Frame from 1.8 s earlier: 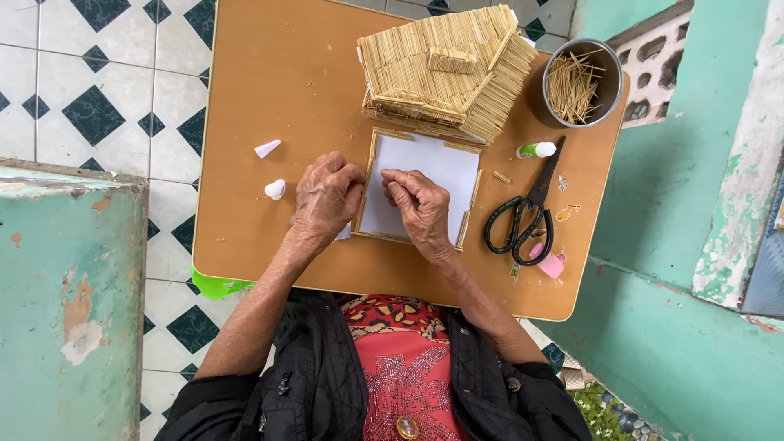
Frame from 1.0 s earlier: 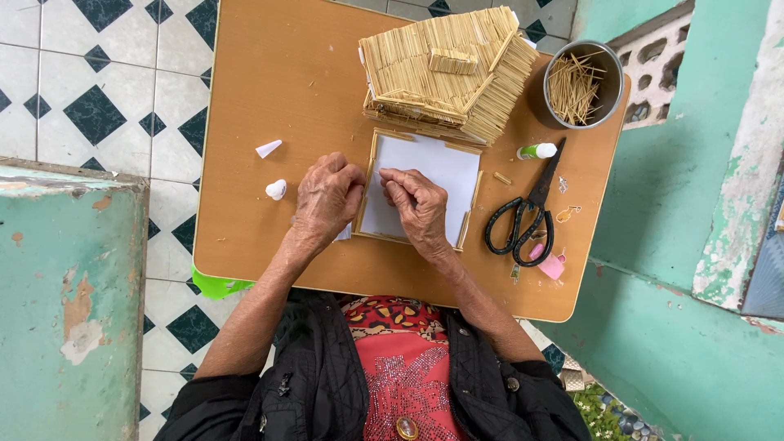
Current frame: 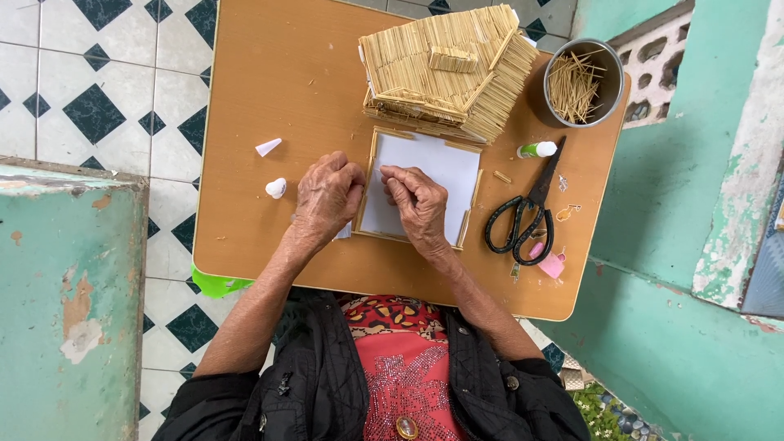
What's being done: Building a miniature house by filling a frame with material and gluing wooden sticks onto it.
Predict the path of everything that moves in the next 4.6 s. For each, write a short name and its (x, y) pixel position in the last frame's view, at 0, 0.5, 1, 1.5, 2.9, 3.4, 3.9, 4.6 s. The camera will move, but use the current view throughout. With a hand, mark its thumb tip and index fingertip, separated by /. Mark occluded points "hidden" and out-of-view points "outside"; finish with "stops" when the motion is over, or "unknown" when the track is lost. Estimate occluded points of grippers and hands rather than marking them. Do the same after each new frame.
single thin wooden toothpick: hidden hidden (545, 203) hidden hidden (548, 181) stops
left hand: (358, 186)/(357, 186) (360, 187)/(359, 187) (412, 215)/(415, 210) (450, 224)/(461, 212) (449, 220)/(454, 212) (466, 198)/(459, 196) (480, 192)/(469, 186) (464, 192)/(456, 186)
right hand: (390, 177)/(381, 169) (397, 176)/(388, 170) (550, 201)/(531, 201) (513, 190)/(499, 189) (540, 186)/(536, 175) (548, 178)/(549, 164) (525, 160)/(554, 141) (547, 169)/(554, 151)

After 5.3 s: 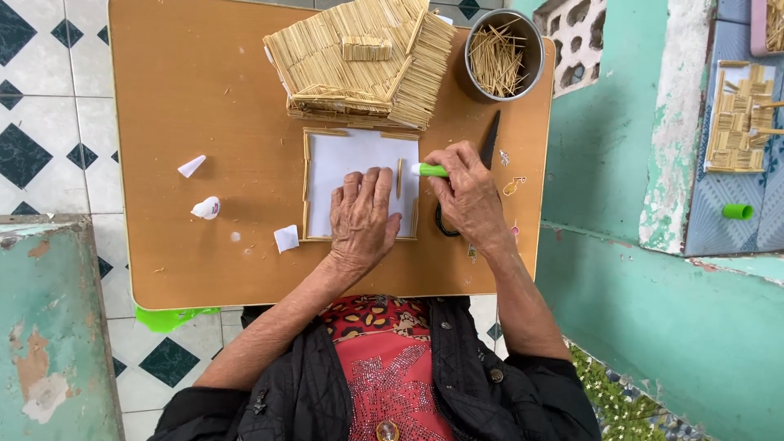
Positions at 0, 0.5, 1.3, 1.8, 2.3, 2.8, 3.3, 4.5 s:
green and white glue stick: (431, 170) (426, 170) (423, 182) (424, 187) (422, 169) (424, 172) (425, 175) (425, 167)
right hand: (428, 174)/(426, 160) (423, 173)/(424, 163) (417, 184)/(421, 173) (419, 194)/(420, 181) (416, 173)/(421, 165) (417, 173)/(421, 165) (419, 175)/(423, 168) (419, 169)/(424, 161)

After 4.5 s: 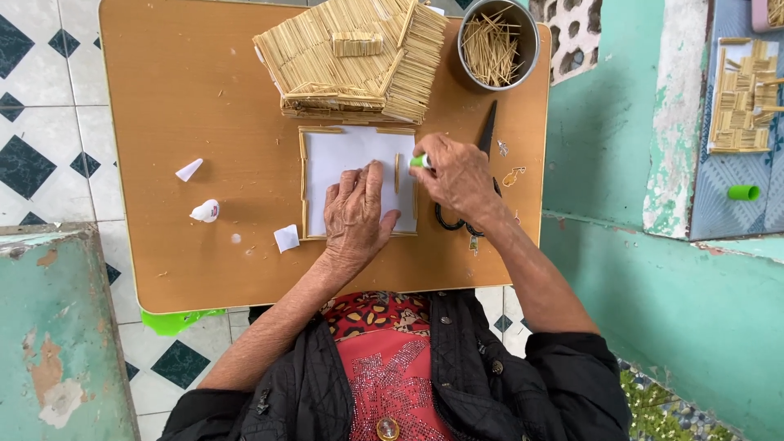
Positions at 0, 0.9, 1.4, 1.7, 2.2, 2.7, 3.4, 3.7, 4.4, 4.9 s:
green and white glue stick: (421, 160) (427, 149) (497, 136) (471, 122) stops
short strip of wooden sticks: (396, 173) (396, 173) (396, 173) (396, 173) (396, 173) (396, 173) (398, 164) (405, 157) (404, 168) (404, 168)
left hand: (393, 216)/(378, 167) (392, 216)/(378, 168) (392, 215)/(379, 166) (392, 214)/(381, 166) (392, 201)/(388, 173) (390, 203)/(388, 176) stops
right hand: (415, 163)/(420, 155) (418, 149)/(424, 144) (490, 150)/(492, 115) (454, 127)/(472, 110) (449, 130)/(476, 98) (461, 137)/(498, 111) (390, 167)/(410, 175) (398, 161)/(414, 169) (426, 168)/(426, 173) (420, 192)/(414, 178)

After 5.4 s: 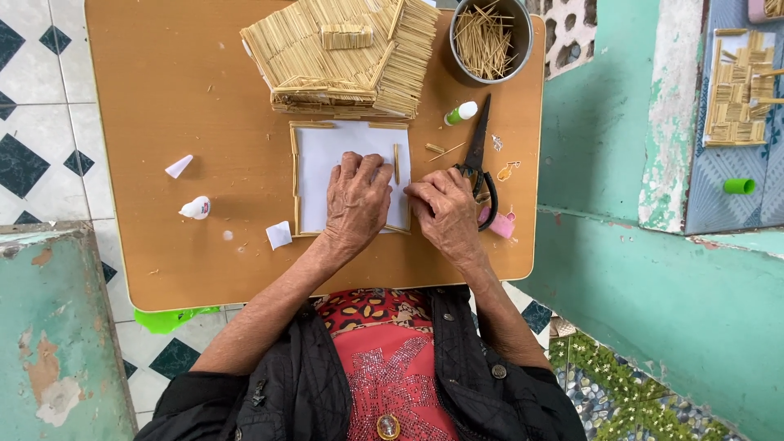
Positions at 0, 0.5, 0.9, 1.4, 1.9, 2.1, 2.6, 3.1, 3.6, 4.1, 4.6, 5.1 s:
short strip of wooden sticks: (408, 211) hidden hidden hidden hidden hidden hidden (386, 228) (375, 230) (375, 232) (365, 234) (367, 232)
left hand: (384, 188)/(387, 171) (381, 191)/(382, 178) (385, 227)/(384, 218) (382, 228)/(377, 224) (384, 229)/(377, 223) (385, 230)/(376, 224) (385, 232)/(381, 215) (361, 240)/(362, 229) (361, 234)/(360, 231) (359, 230)/(357, 232) (350, 234)/(345, 234) (351, 230)/(347, 233)
right hand: (410, 191)/(408, 188) (393, 158)/(404, 165) (395, 156)/(415, 168) (400, 154)/(416, 166) (401, 152)/(416, 164) (402, 150)/(415, 161) (404, 150)/(417, 161) (385, 230)/(391, 226) (385, 224)/(387, 228) stops

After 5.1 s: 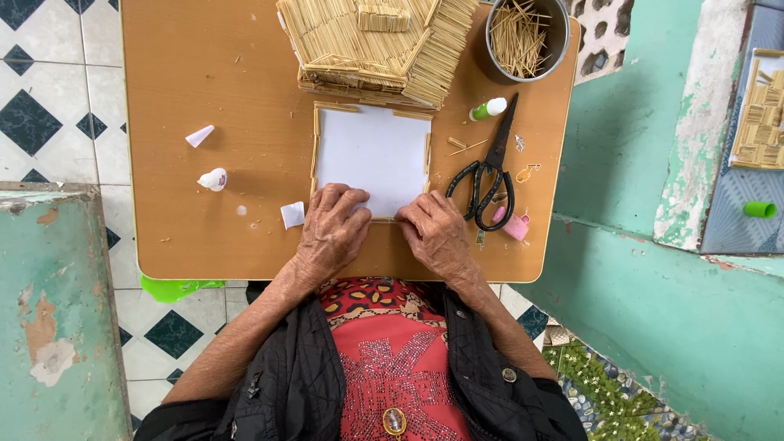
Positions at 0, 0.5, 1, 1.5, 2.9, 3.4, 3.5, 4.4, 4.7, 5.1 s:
short strip of wooden sticks: (383, 220) (385, 220) (410, 204) (432, 191) (437, 198) (437, 195) (436, 193) (438, 185) stops
left hand: (368, 217)/(364, 220) (364, 218)/(364, 220) (405, 219)/(409, 217) (416, 218)/(408, 219) (416, 222)/(410, 218) (417, 197)/(421, 193) stops
right hand: (398, 217)/(400, 219) (403, 216)/(403, 217) (423, 191)/(440, 199) (425, 193)/(443, 204) (456, 192)/(461, 190) (437, 191)/(453, 195) (432, 194)/(451, 198) (444, 196)/(455, 200) stops

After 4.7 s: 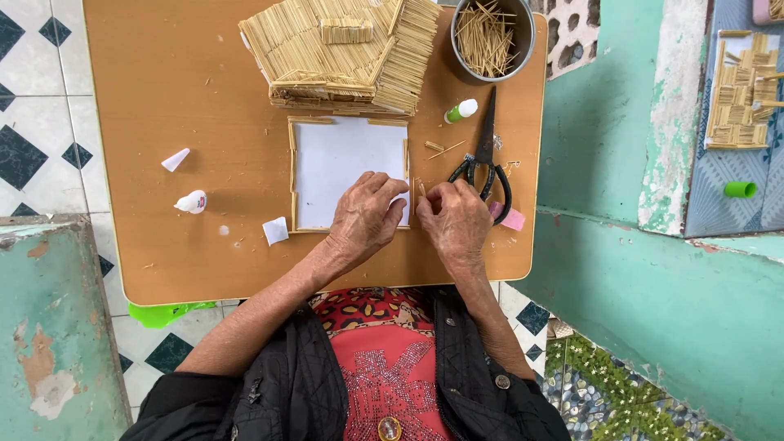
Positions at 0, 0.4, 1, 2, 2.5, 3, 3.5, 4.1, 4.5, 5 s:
left hand: (401, 198)/(408, 192) (398, 200)/(404, 196) (392, 199)/(398, 197) (419, 188)/(413, 195) (418, 192)/(411, 196) (406, 190)/(409, 192) (375, 183)/(389, 178) (370, 188)/(382, 186) (374, 189)/(385, 188) (406, 195)/(419, 195)

